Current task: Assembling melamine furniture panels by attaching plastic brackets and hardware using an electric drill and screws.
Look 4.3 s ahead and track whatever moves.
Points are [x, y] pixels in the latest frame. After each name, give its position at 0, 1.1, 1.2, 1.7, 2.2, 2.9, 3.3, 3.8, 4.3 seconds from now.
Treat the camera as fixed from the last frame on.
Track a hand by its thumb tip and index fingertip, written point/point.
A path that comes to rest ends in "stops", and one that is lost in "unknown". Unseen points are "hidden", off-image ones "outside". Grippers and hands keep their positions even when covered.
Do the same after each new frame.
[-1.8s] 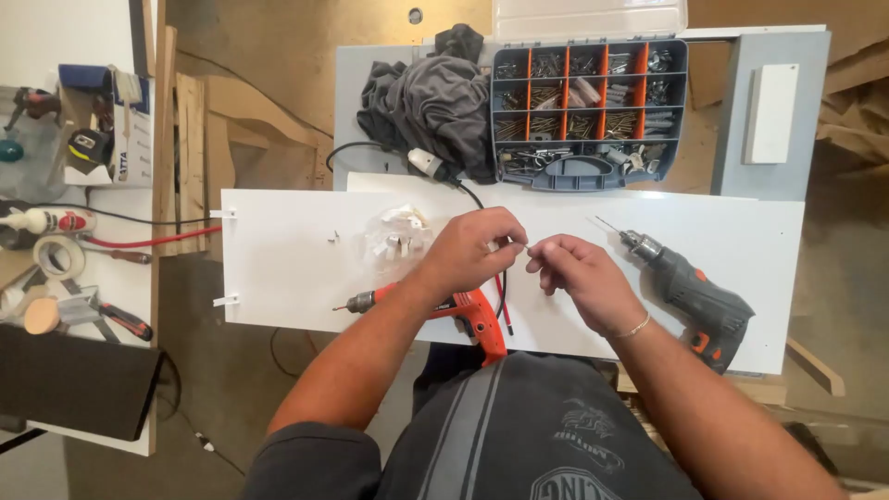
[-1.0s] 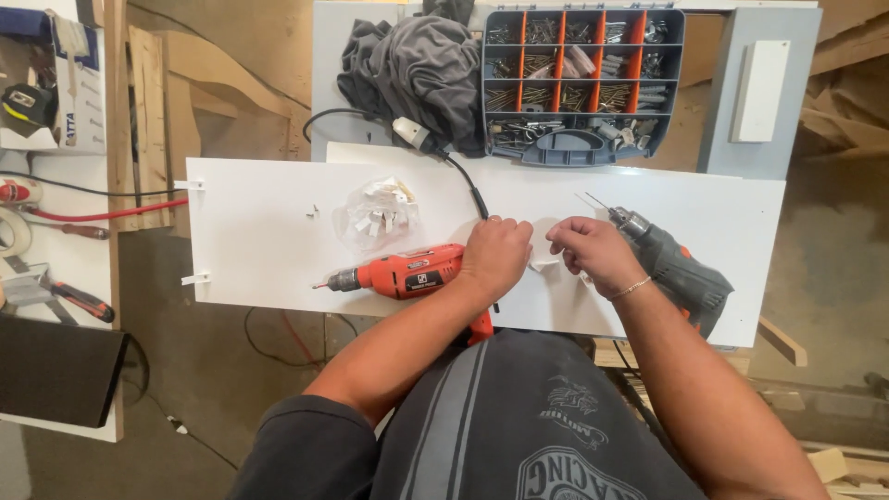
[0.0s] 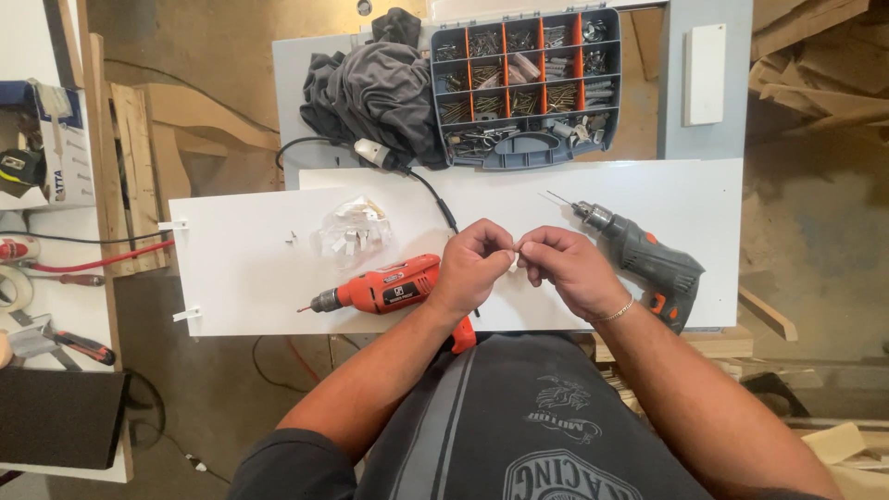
small metal screw: [517, 251] [497, 272] [497, 277] [494, 283] [494, 278] [505, 279] [506, 290] [506, 292] hidden
left hand: [508, 255]/[513, 249] [492, 275]/[491, 282] [492, 282]/[491, 292] [492, 291]/[487, 300] [494, 285]/[490, 292] [503, 286]/[500, 287] [509, 296]/[499, 296] [512, 298]/[497, 291] [486, 279]/[482, 281]
right hand: [523, 246]/[519, 249] [511, 270]/[506, 277] [509, 279]/[505, 284] [505, 284]/[501, 293] [500, 278]/[500, 285] [512, 277]/[509, 286] [517, 285]/[512, 296] [518, 287]/[512, 300] [503, 270]/[500, 282]

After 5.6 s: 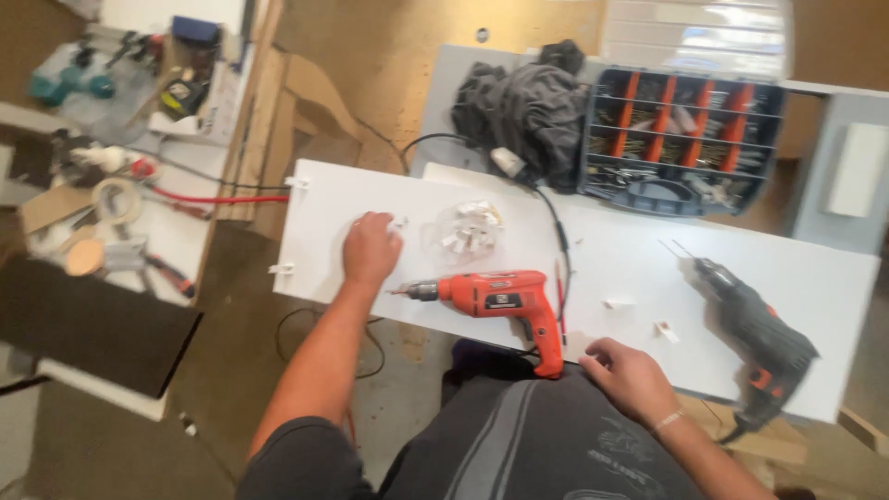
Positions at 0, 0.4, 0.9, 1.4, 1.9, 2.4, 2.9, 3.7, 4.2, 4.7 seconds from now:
orange electric drill: [500, 294] [500, 294] [500, 294] [500, 294] [500, 294] [500, 294] [500, 294] [500, 294] [501, 280] [599, 308]
white plastic bracket: [615, 304] [716, 305] [857, 306] [849, 282] [867, 283] stops
left hand: [392, 235]/[391, 220] [404, 236]/[402, 224] [417, 232]/[411, 233] [406, 243]/[403, 243] [389, 248]/[386, 240] [413, 233]/[407, 215] [478, 165]/[477, 165] [473, 170]/[478, 170] [473, 166]/[475, 169] [428, 241]/[434, 242]
right hand: [584, 360]/[589, 358] [616, 310]/[624, 310] [831, 303]/[862, 305] [845, 296]/[847, 275] [696, 346]/[700, 324] [538, 347]/[563, 312] [530, 346]/[556, 314] [533, 326]/[537, 318] [531, 307]/[536, 311] [637, 360]/[632, 365]

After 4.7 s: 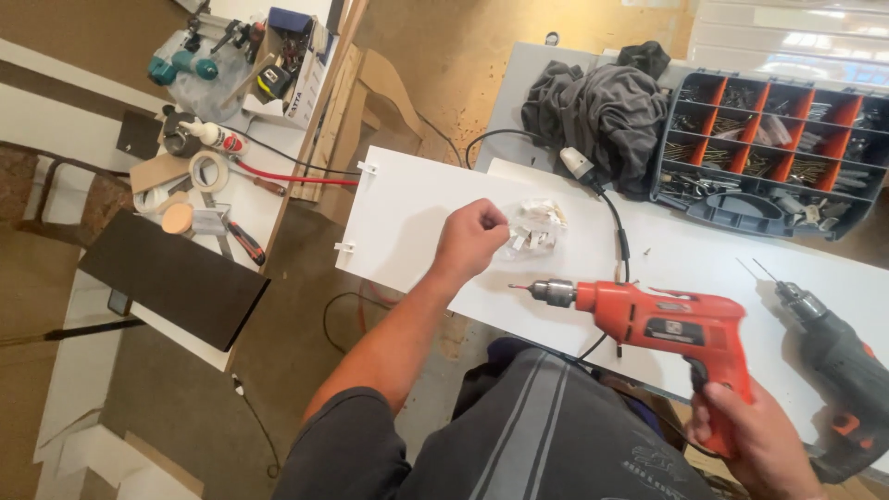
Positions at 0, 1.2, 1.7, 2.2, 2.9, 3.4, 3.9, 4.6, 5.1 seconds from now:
orange electric drill: [670, 322] outside outside outside outside outside outside outside outside
small metal screw: hidden [858, 387] outside outside outside outside hidden hidden hidden
left hand: [498, 233]/[504, 234] [842, 376]/[844, 367] outside outside outside outside outside outside outside
right hand: [707, 382]/[700, 387] outside outside outside outside outside outside outside outside

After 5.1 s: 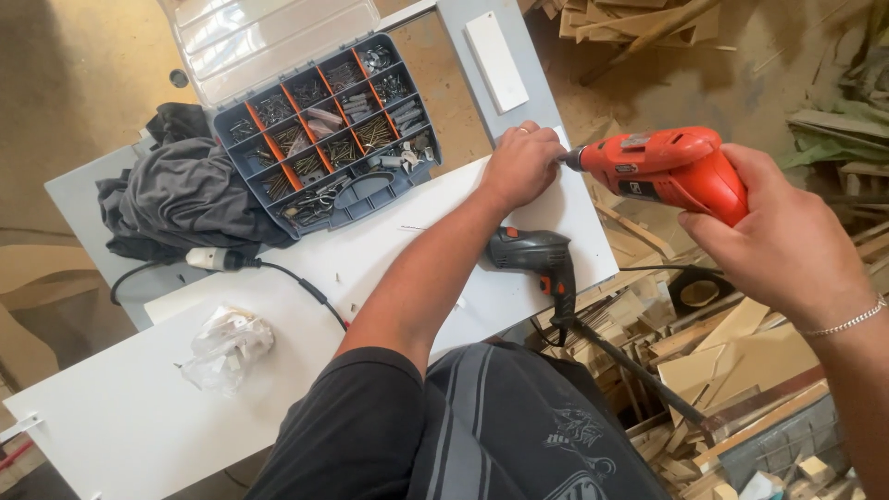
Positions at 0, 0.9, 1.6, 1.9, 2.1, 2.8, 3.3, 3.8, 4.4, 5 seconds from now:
orange electric drill: [657, 164] [655, 178] [649, 157] [644, 157] [642, 143] [643, 122] [655, 105] [654, 100] [645, 105] [654, 108]
left hand: [544, 160]/[559, 164] [557, 167]/[555, 159] [557, 168]/[555, 158] [555, 166]/[556, 155] [553, 164]/[553, 162] [584, 167]/[572, 161] [574, 169]/[563, 163] [529, 202]/[519, 197] stops
right hand: [692, 218]/[713, 158] [690, 235]/[720, 174] [687, 203]/[712, 148] [682, 201]/[704, 142] [679, 187]/[701, 128] [678, 141]/[658, 116] [677, 113]/[661, 129] [685, 117]/[670, 108] [683, 128]/[656, 96] [689, 133]/[667, 101]

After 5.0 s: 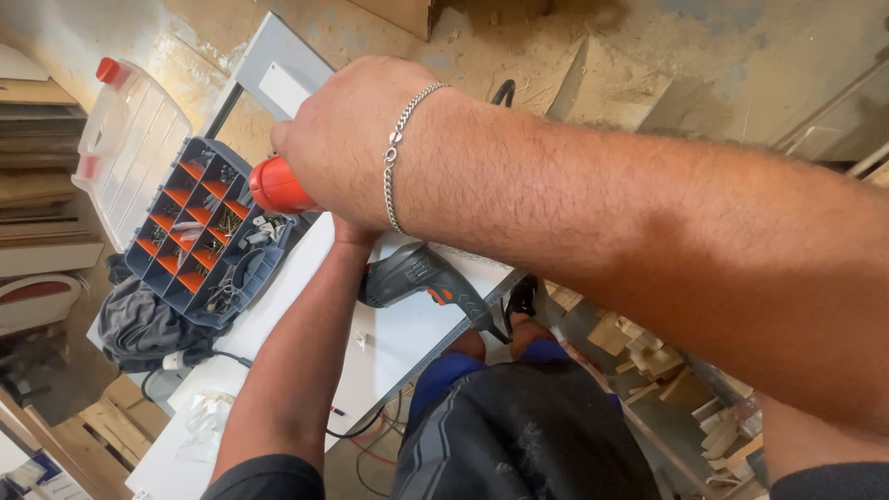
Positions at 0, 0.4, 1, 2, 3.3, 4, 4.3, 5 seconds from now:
orange electric drill: [281, 185] [286, 187] [286, 188] [299, 190] [347, 197] hidden hidden [489, 383]
white plastic bracket: [364, 342] [364, 342] [364, 342] [364, 342] [364, 342] [364, 342] [364, 342] [344, 422]
left hand: [414, 237]/[403, 234] [412, 236]/[402, 233] [413, 229]/[404, 224] [422, 193]/[413, 185] [404, 193]/[391, 177] [366, 204]/[350, 181] [254, 340]/[259, 335] [350, 357]/[356, 353]
right hand: [356, 180]/[326, 153] [361, 177]/[324, 153] [357, 175]/[322, 157] [356, 194]/[340, 162] [381, 251]/[325, 159] unknown

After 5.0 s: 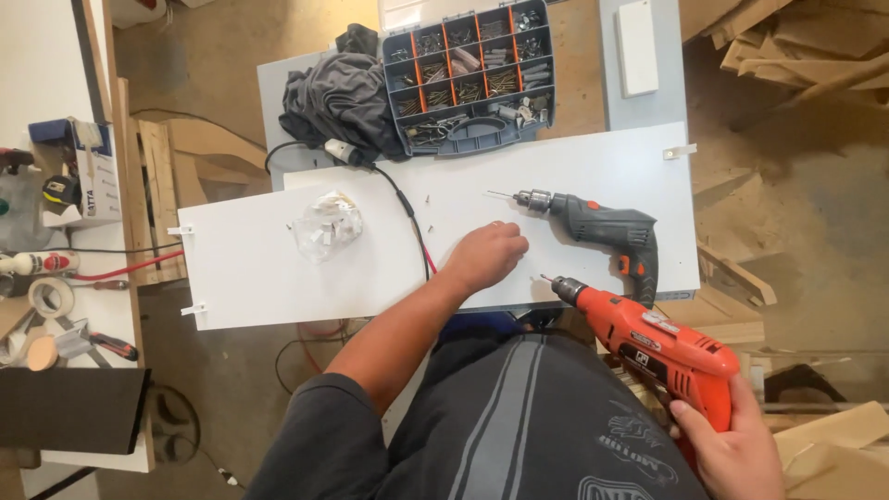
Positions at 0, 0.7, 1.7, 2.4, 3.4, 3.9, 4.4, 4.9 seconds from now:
orange electric drill: [653, 344] [561, 271] [515, 229] stops
white plastic bracket: [479, 300] [427, 350] [394, 242] [392, 281] [446, 310] [456, 303] [618, 301] [685, 274]
small metal screw: [429, 229] [429, 229] [429, 229] hidden hidden hidden [633, 300] hidden
left hand: [514, 252]/[517, 253] [446, 355]/[428, 368] [389, 240]/[391, 238] [390, 258]/[388, 268] [437, 308]/[442, 304] [459, 301]/[462, 298] [613, 297]/[619, 298] [682, 279]/[685, 265]
right hand: [678, 404]/[698, 365] [584, 311]/[581, 292] [506, 263]/[520, 256] [439, 235]/[440, 236] [492, 301]/[491, 299] [558, 322]/[555, 316] [634, 309]/[632, 292] [700, 278]/[693, 271]

